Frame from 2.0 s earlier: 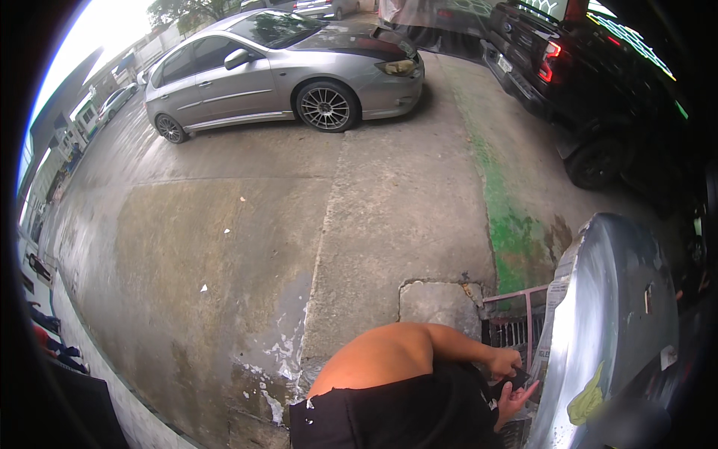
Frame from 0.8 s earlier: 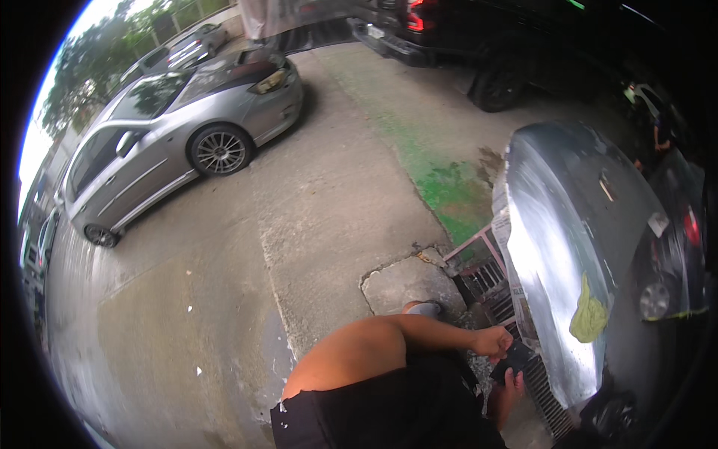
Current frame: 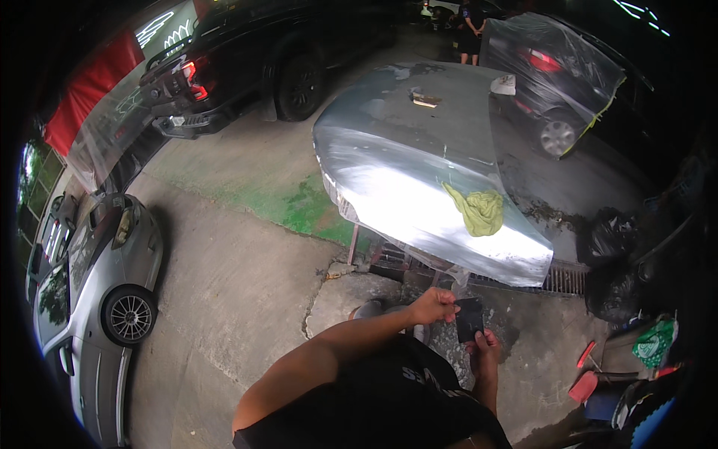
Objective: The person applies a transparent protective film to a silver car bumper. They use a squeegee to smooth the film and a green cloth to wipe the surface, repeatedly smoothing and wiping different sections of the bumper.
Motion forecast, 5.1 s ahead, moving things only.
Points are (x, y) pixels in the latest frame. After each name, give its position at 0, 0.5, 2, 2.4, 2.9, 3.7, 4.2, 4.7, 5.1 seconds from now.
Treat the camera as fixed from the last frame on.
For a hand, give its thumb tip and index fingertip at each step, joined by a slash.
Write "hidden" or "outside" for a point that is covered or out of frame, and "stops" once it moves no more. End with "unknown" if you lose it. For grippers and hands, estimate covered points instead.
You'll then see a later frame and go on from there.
green cloth: (479, 210) (479, 210) (428, 187) (352, 147) (500, 215) (368, 151) (418, 184) (339, 151) (339, 148)
flat black squeegee pad: (469, 319) (471, 323) (427, 366) (391, 419) (376, 434) (420, 412) (490, 250) (369, 147) (381, 151)
left hand: (459, 310)/(453, 312) (461, 316)/(458, 315) (435, 209)/(442, 189) (369, 149)/(359, 137) (528, 238)/(534, 227) (384, 148)/(372, 134) (424, 203)/(434, 181) (341, 162)/(336, 147) (342, 164)/(337, 149)
right hand: (478, 333)/(476, 331) (483, 336)/(484, 332) (430, 372)/(444, 363) (397, 426)/(406, 415) (381, 445)/(390, 433) (432, 419)/(434, 409) (483, 248)/(503, 242) (358, 162)/(368, 149) (367, 163)/(377, 149)

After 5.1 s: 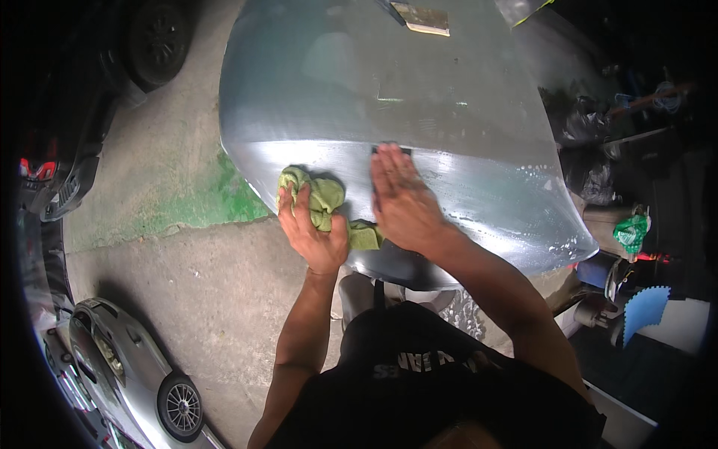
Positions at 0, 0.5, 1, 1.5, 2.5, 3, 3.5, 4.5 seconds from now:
green cloth: (322, 201) (320, 201) (322, 203) (319, 204) (313, 209) (311, 212) (306, 207) (310, 203)
flat black squeegee pad: (392, 159) (353, 151) (403, 158) (531, 176) (470, 185) (540, 207) (577, 233) (550, 224)
left hand: (333, 213)/(305, 186) (332, 213)/(306, 185) (331, 214)/(305, 186) (321, 213)/(297, 184) (313, 209)/(282, 186) (308, 209)/(275, 187) (304, 204)/(276, 180) (309, 201)/(277, 179)
right hand: (379, 194)/(382, 157) (351, 188)/(351, 153) (387, 194)/(393, 155) (498, 188)/(514, 167) (466, 189)/(488, 173) (516, 208)/(534, 200) (556, 222)/(570, 217) (536, 220)/(550, 213)

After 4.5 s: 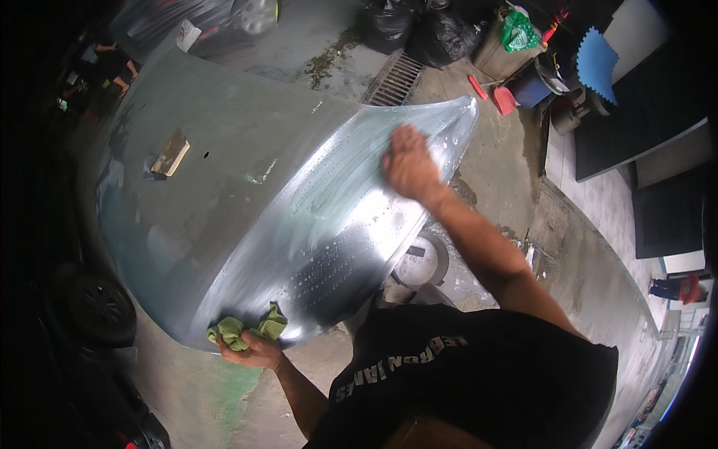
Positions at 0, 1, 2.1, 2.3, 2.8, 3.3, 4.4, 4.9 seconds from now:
green cloth: (243, 330) (247, 339) stops
flat black squeegee pad: (401, 143) (391, 172) (381, 158) (389, 178) (380, 182) (384, 145) (338, 153) (412, 127)
right hand: (383, 159)/(394, 134) (383, 199)/(378, 165) (380, 194)/(379, 160) (382, 213)/(379, 177) (375, 207)/(378, 171) (369, 173)/(378, 145) (334, 163)/(343, 134) (400, 139)/(409, 116)

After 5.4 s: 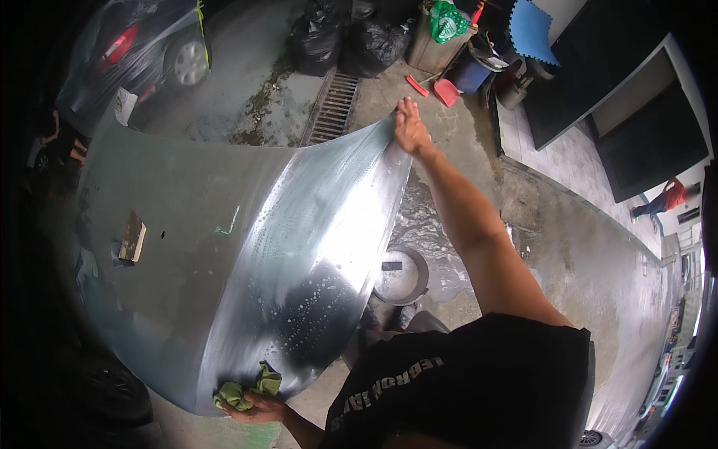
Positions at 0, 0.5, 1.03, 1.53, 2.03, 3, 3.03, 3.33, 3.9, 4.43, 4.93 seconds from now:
green cloth: (247, 391) (270, 315) (341, 197) (340, 196) (349, 193) (356, 209) (357, 211) (346, 216) (349, 225) stops
flat black squeegee pad: (415, 191) (469, 222) (453, 270) (411, 284) (404, 270) (373, 211) (376, 202) (427, 175) (363, 228) (372, 195) (378, 177)
left hand: (240, 395)/(220, 402) (267, 313)/(237, 308) (325, 180)/(308, 147) (316, 136)/(306, 122) (337, 150)/(318, 132) (330, 174)/(336, 148) (331, 174)/(337, 148) (306, 180)/(324, 162) (357, 134)/(333, 124) (360, 131)/(336, 120) (366, 134)/(339, 121)
right hand: (392, 117)/(397, 106) (479, 218)/(466, 206) (461, 269)/(457, 257) (410, 292)/(413, 274) (384, 290)/(390, 285) (372, 236)/(379, 194) (375, 225)/(383, 184) (421, 184)/(429, 163) (351, 242)/(360, 208) (366, 218)/(379, 179) (375, 191)/(383, 164)

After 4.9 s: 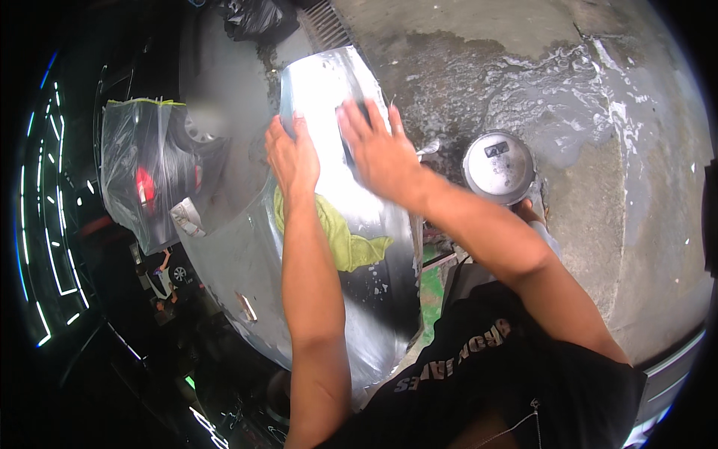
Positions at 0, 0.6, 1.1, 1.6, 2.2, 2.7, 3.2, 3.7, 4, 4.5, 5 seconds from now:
flat black squeegee pad: (352, 136) (350, 105) (356, 117) (348, 69) (360, 115) (356, 74) (346, 67) (357, 79) (350, 66) (354, 89) (344, 110)
left hand: (296, 112)/(274, 117) (313, 112)/(275, 117) (306, 110)/(275, 116) (294, 111)/(274, 116) (298, 118)/(273, 123) (319, 120)/(275, 122) (320, 121)/(275, 123) (318, 122)/(274, 124) stops
right hand: (360, 153)/(346, 115) (362, 127)/(345, 90) (356, 134)/(345, 96) (344, 110)/(336, 72) (371, 130)/(346, 90) (368, 103)/(344, 69) (357, 97)/(332, 63) (367, 96)/(337, 65) (368, 95)/(335, 66) (361, 107)/(337, 76) (403, 126)/(394, 76)

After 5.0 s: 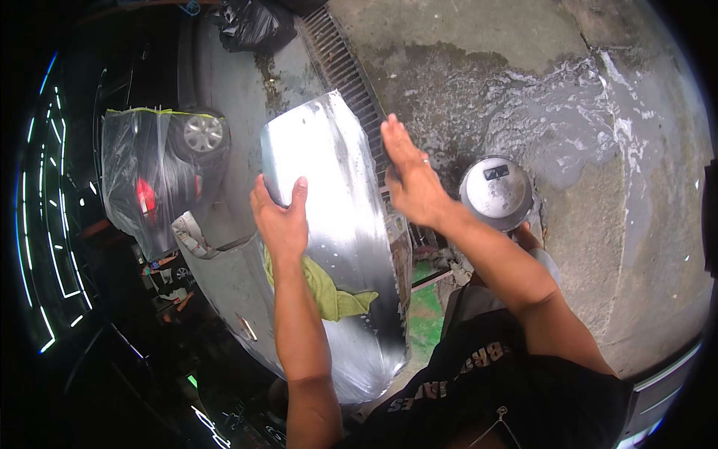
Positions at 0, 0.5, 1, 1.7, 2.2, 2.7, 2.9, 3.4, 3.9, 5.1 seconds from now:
flat black squeegee pad: (330, 164) (321, 189) (313, 122) (329, 119) (330, 116) (327, 115) (328, 124) (327, 125) (324, 122) (311, 120)
left hand: (302, 180)/(260, 178) (279, 178)/(258, 178) (281, 175)/(261, 174) (285, 173)/(263, 170) (287, 172)/(264, 170) (287, 172)/(264, 171) (289, 171)/(264, 170) (288, 172)/(264, 170) stops
right hand: (392, 177)/(383, 123) (325, 214)/(310, 163) (322, 146)/(306, 100) (343, 150)/(315, 114) (343, 146)/(316, 108) (343, 145)/(313, 109) (343, 142)/(315, 106) (350, 150)/(316, 113) (334, 142)/(311, 105) (310, 168)/(304, 122)

